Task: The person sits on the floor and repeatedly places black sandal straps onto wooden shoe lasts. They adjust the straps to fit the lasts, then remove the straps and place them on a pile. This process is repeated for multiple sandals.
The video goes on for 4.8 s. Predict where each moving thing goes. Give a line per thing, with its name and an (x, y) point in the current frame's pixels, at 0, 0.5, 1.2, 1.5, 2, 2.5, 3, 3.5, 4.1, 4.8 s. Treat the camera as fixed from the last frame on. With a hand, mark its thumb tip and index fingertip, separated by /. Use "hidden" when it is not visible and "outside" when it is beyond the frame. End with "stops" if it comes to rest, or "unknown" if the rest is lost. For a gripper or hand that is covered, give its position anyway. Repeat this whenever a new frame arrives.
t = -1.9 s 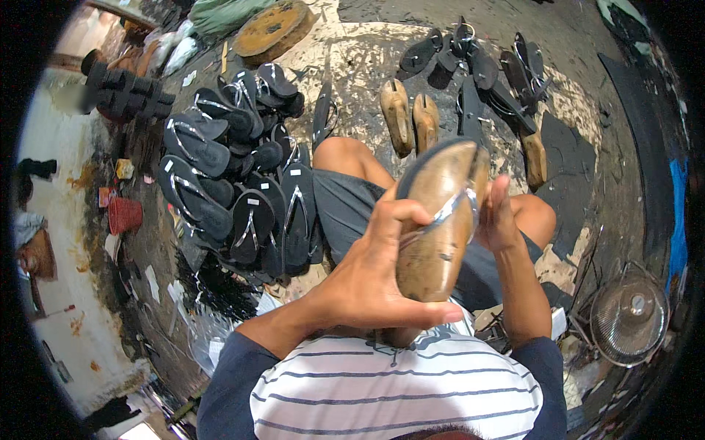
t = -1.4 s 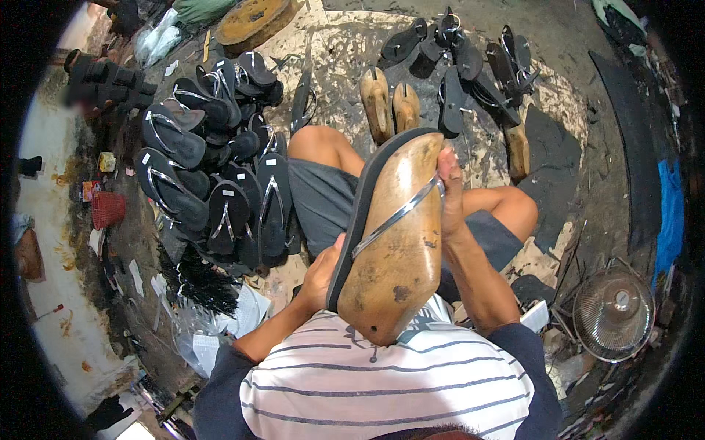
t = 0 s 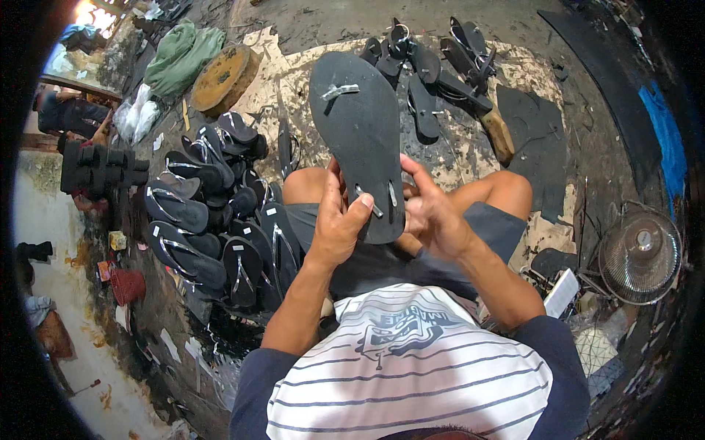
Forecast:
black sandal with silver straps: (359, 137) (362, 135) (349, 166) (319, 162) (256, 146) (275, 151) stops
wooden shoe last: hidden hidden hidden (344, 152) (420, 137) (414, 132) stops
black sandal with silver straps: (423, 108) (423, 108) (423, 108) (423, 108) (423, 108) (427, 96) (376, 192) (390, 243) (330, 179) (335, 139)
dark-stained wooden shoe last: (497, 134) (497, 134) (497, 134) (497, 134) (497, 134) (497, 134) (497, 134) (497, 134) (497, 134) (426, 161)
left hand: (372, 196)/(347, 152) (385, 205)/(340, 149) (298, 134)/(317, 117) (292, 148)/(319, 121) (232, 132)/(225, 135) (296, 112)/(296, 100) (365, 167)/(358, 142) (369, 213)/(358, 191) (341, 205)/(329, 175) (326, 159)/(314, 144)
right hand: (404, 203)/(397, 158) (400, 180)/(390, 155) (375, 213)/(381, 173) (366, 192)/(390, 146) (412, 140)/(423, 148) (443, 101)/(449, 106) (409, 217)/(403, 206) (382, 211)/(382, 198) (457, 103)/(461, 99) (464, 197)/(457, 170)

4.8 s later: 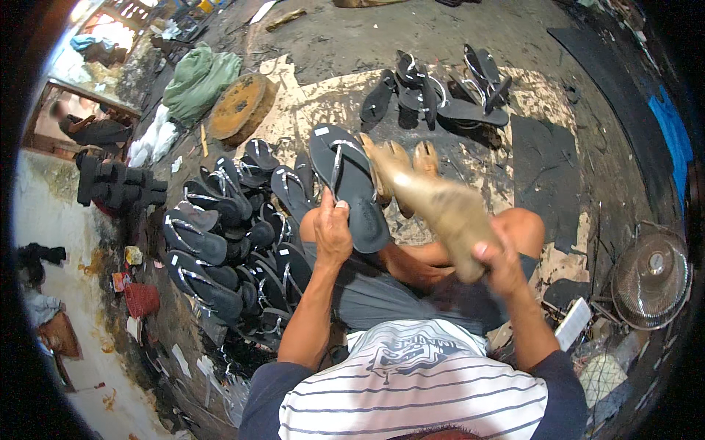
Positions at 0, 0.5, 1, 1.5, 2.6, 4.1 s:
black sandal with silver straps: (349, 187) (296, 191) (362, 193) (404, 268) (370, 281) (370, 229)
dark-stained wooden shoe last: (438, 207) (359, 222) (349, 214) (377, 277) (410, 301) (355, 253)
left hand: (340, 205)/(329, 188) (258, 197)/(284, 156) (373, 247)/(311, 192) (367, 301)/(347, 241) (351, 291)/(390, 288) (308, 255)/(350, 173)
right hand: (475, 246)/(469, 216) (386, 286)/(401, 237) (367, 289)/(383, 235) (429, 245)/(410, 241) (433, 205)/(393, 210) (430, 279)/(365, 257)

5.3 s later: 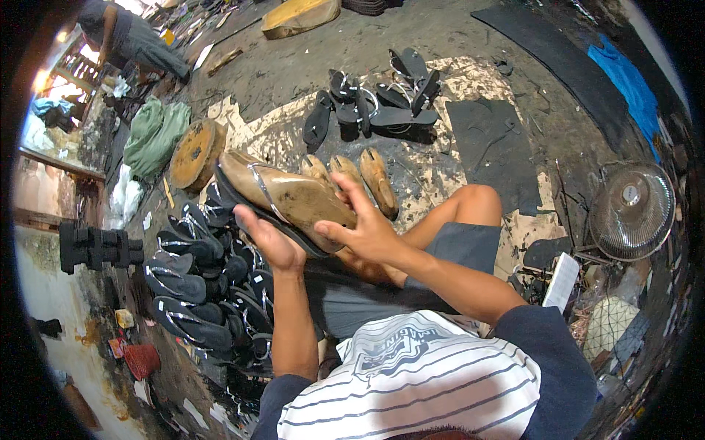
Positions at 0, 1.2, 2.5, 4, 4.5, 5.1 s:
dark-stained wooden shoe last: (292, 201) (414, 157) stops
black sandal with silver straps: (425, 91) (387, 92) (325, 223) (253, 238) (298, 208) (342, 272)
wooden shoe last: (346, 173) (346, 173) (346, 173) (301, 238) (322, 258) (331, 305)
left hand: (235, 210)/(265, 174) (278, 184)/(275, 169) (357, 264)/(320, 226) (216, 215)/(230, 184) (353, 275)/(295, 240) (316, 332)/(298, 280)
right hand: (319, 227)/(330, 188) (432, 136)/(427, 100) (337, 201)/(330, 192) (334, 279)/(341, 237) (327, 251)/(311, 221) (395, 296)/(387, 324)

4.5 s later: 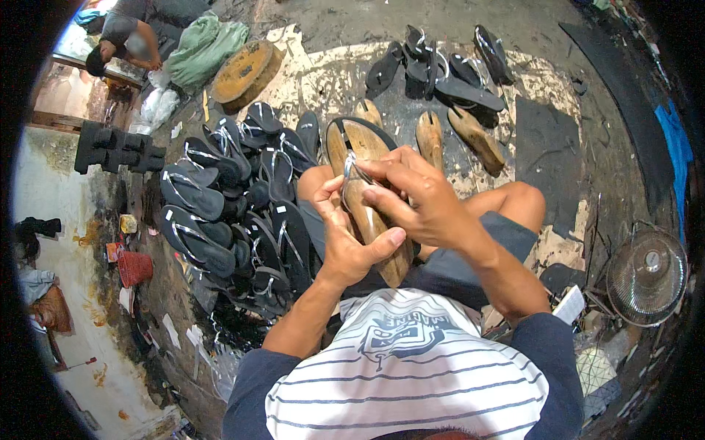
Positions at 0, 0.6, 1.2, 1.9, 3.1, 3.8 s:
black sandal with silver straps: (374, 137) (399, 234) (379, 227) (374, 214) (384, 135) (301, 121)
wooden shoe last: (370, 203) (368, 249) (405, 263) (402, 245) hidden (350, 129)
left hand: (400, 232)/(344, 176) (346, 284)/(332, 219) (348, 243)/(373, 221) (364, 268)/(356, 230) (396, 206)/(363, 155) (291, 107)/(298, 108)
right hand: (378, 198)/(370, 160) (434, 269)/(411, 294) (435, 160)/(395, 171) (403, 157)/(385, 176) (403, 193)/(414, 155) (377, 144)/(383, 135)

